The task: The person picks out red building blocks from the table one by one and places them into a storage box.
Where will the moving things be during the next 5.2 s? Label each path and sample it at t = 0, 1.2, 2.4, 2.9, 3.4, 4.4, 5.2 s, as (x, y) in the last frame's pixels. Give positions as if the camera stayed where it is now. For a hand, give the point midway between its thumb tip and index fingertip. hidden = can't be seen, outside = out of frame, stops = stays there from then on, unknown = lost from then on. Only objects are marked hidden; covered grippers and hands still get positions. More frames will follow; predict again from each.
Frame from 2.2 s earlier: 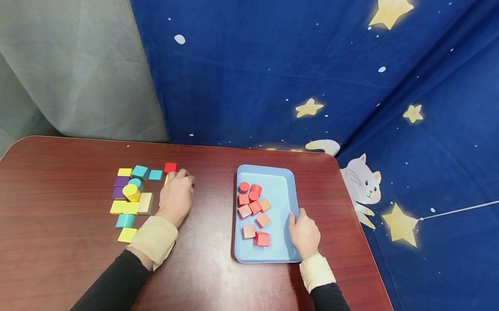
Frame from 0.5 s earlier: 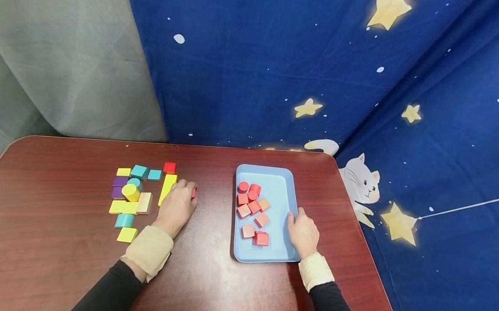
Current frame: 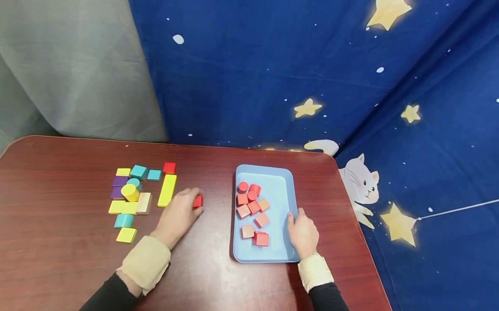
red cube block: (198, 201) (235, 235) (243, 240) (244, 244) (244, 247) (248, 243) hidden
pale red cube block: (247, 232) (247, 232) (247, 232) (247, 232) (249, 229) (246, 218) (246, 209)
left hand: (197, 204) (236, 238) (243, 242) (243, 246) (242, 249) (244, 241) (248, 230)

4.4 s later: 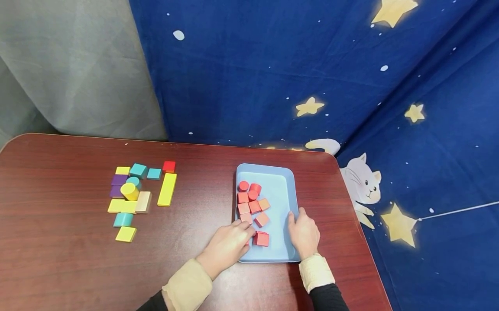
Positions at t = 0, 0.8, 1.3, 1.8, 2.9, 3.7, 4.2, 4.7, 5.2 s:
red cube block: (248, 243) hidden hidden (250, 231) stops
left hand: (244, 241) (248, 230) (249, 230) (247, 229) (190, 185) (170, 158) (169, 161) stops

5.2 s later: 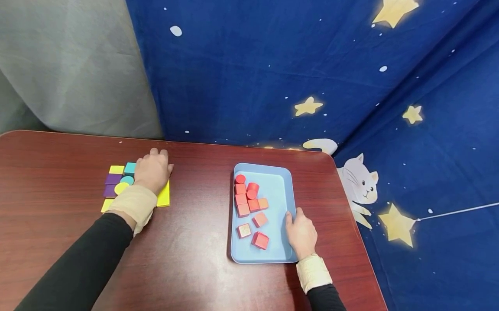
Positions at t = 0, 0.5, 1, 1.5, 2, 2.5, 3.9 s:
red cube block: hidden (179, 164) (202, 175) (232, 201) (246, 217) (251, 219) hidden
left hand: (162, 162) (173, 165) (200, 176) (232, 202) (245, 220) (247, 221) unknown

